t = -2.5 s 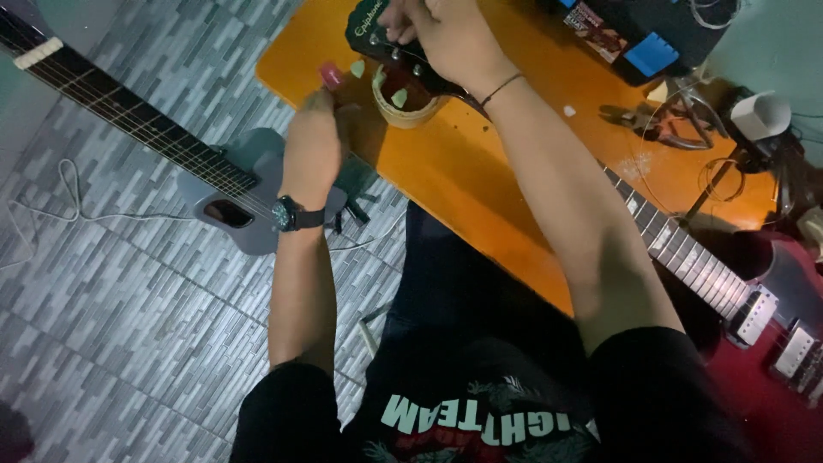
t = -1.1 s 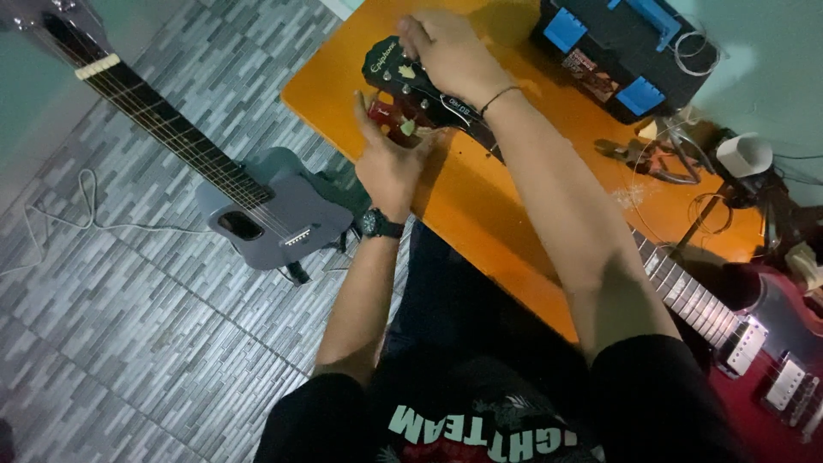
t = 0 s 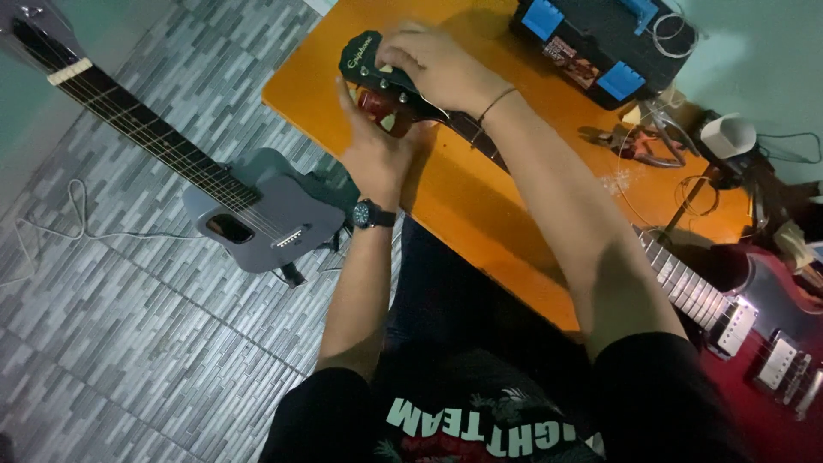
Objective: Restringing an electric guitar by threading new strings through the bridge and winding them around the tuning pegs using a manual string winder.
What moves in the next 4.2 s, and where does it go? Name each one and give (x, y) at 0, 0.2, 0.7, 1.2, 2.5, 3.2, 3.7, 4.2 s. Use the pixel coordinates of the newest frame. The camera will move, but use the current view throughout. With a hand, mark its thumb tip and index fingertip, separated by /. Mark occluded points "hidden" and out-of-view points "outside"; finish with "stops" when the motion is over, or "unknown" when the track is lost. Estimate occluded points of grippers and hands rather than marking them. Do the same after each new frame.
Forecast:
red string winder: (372, 103) (365, 102) (366, 114) (371, 101) (339, 113) (336, 109) (339, 100) (340, 97)
left hand: (424, 117)/(340, 80) (398, 117)/(330, 80) (393, 121)/(334, 75) (400, 116)/(346, 68) (331, 128)/(330, 117) (309, 108)/(320, 110) (316, 98)/(319, 96) (337, 104)/(338, 105)
right hand: (386, 49)/(382, 64) (393, 52)/(387, 60) (382, 36)/(383, 66) (396, 25)/(394, 51) (408, 54)/(397, 68) stops

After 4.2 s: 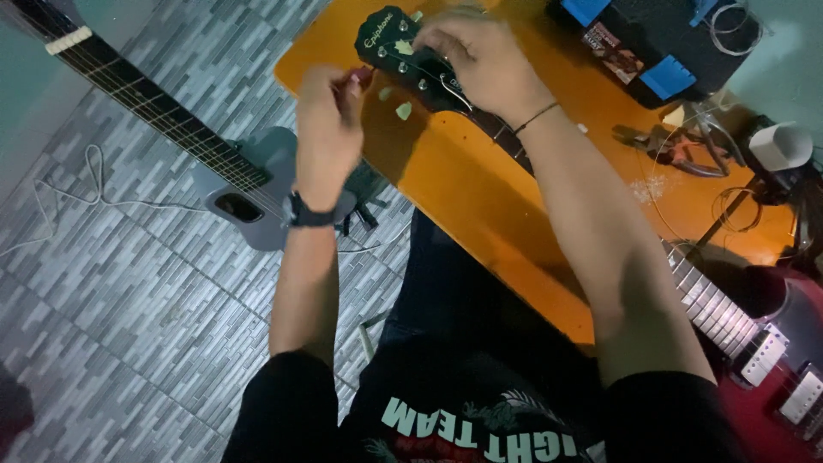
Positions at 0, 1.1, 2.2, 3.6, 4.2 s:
left hand: (353, 86)/(353, 88) (344, 77)/(346, 72) (333, 59)/(350, 67) (341, 117)/(350, 92) (329, 103)/(339, 81)
right hand: (430, 35)/(421, 49) (446, 26)/(421, 42) (455, 17)/(428, 26) (455, 6)/(429, 17) (447, 24)/(434, 14)

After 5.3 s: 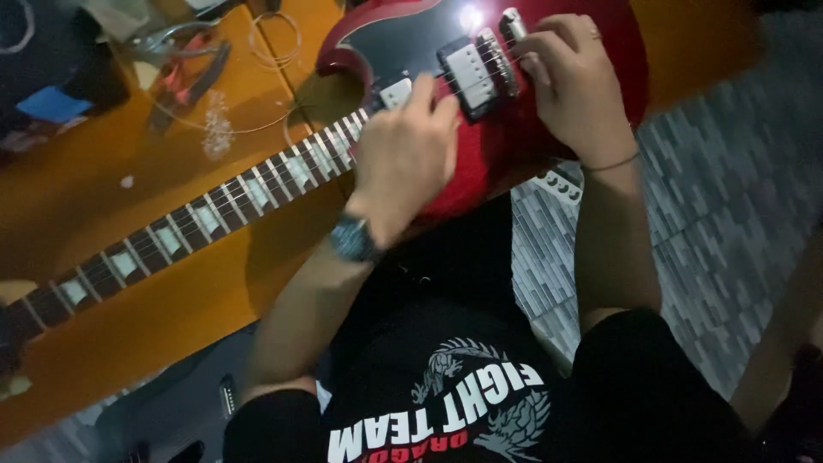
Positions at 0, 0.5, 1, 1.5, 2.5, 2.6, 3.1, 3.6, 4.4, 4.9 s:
red string winder: hidden (387, 120) (310, 139) (259, 177) (12, 416) outside outside (20, 373) (35, 363) (25, 373)
pale green tuning peg: (3, 378) (3, 378) (3, 378) (3, 378) (3, 378) (0, 381) outside (36, 350) (39, 346) (30, 355)
left hand: (461, 118)/(450, 114) (471, 101)/(469, 80) (386, 90)/(385, 86) (313, 96)/(306, 90) outside outside outside outside (90, 376)/(43, 373) (62, 387)/(32, 382)
right hand: (529, 57)/(526, 53) (511, 61)/(518, 55) (432, 59)/(433, 50) (354, 68)/(344, 63) (143, 292)/(112, 281) (130, 291)/(97, 282) (102, 310)/(65, 300) (30, 368)/outside (25, 371)/outside (20, 372)/outside

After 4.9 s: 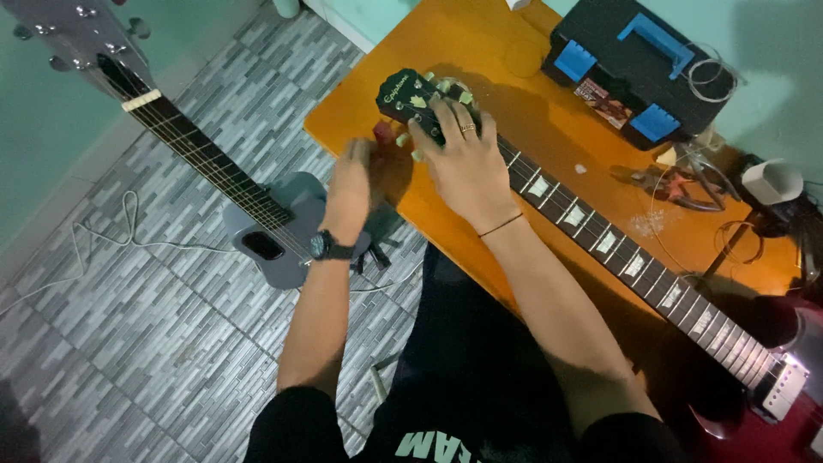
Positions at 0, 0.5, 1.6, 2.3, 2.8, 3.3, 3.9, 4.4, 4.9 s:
left hand: (376, 162)/(370, 137) (355, 123)/(358, 116) (370, 145)/(372, 136) (359, 144)/(353, 118) (364, 165)/(373, 132) (367, 154)/(373, 135) (371, 157)/(370, 131) (383, 156)/(387, 155) (353, 127)/(354, 136)
right hand: (426, 151)/(411, 128) (451, 116)/(439, 104) (461, 85)/(429, 73) (469, 71)/(455, 68) (435, 88)/(427, 98) (432, 89)/(423, 85) (388, 74)/(392, 68) (405, 43)/(404, 59) (464, 106)/(458, 85)

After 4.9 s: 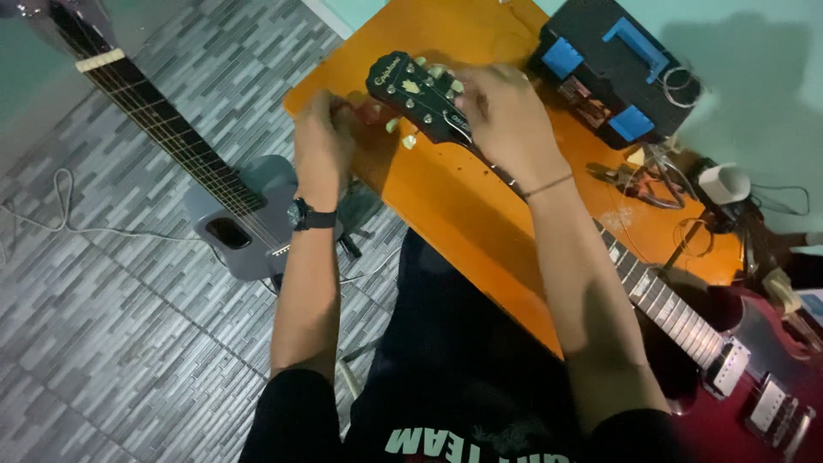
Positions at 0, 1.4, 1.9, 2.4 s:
red string winder: (365, 113) (488, 192) (501, 188) (486, 204)
left hand: (340, 111)/(341, 121) (488, 221)/(489, 212) (491, 216)/(495, 197) (556, 231)/(554, 221)
right hand: (461, 97)/(455, 75) (604, 153)/(599, 141) (548, 207)/(546, 200) (623, 197)/(616, 190)

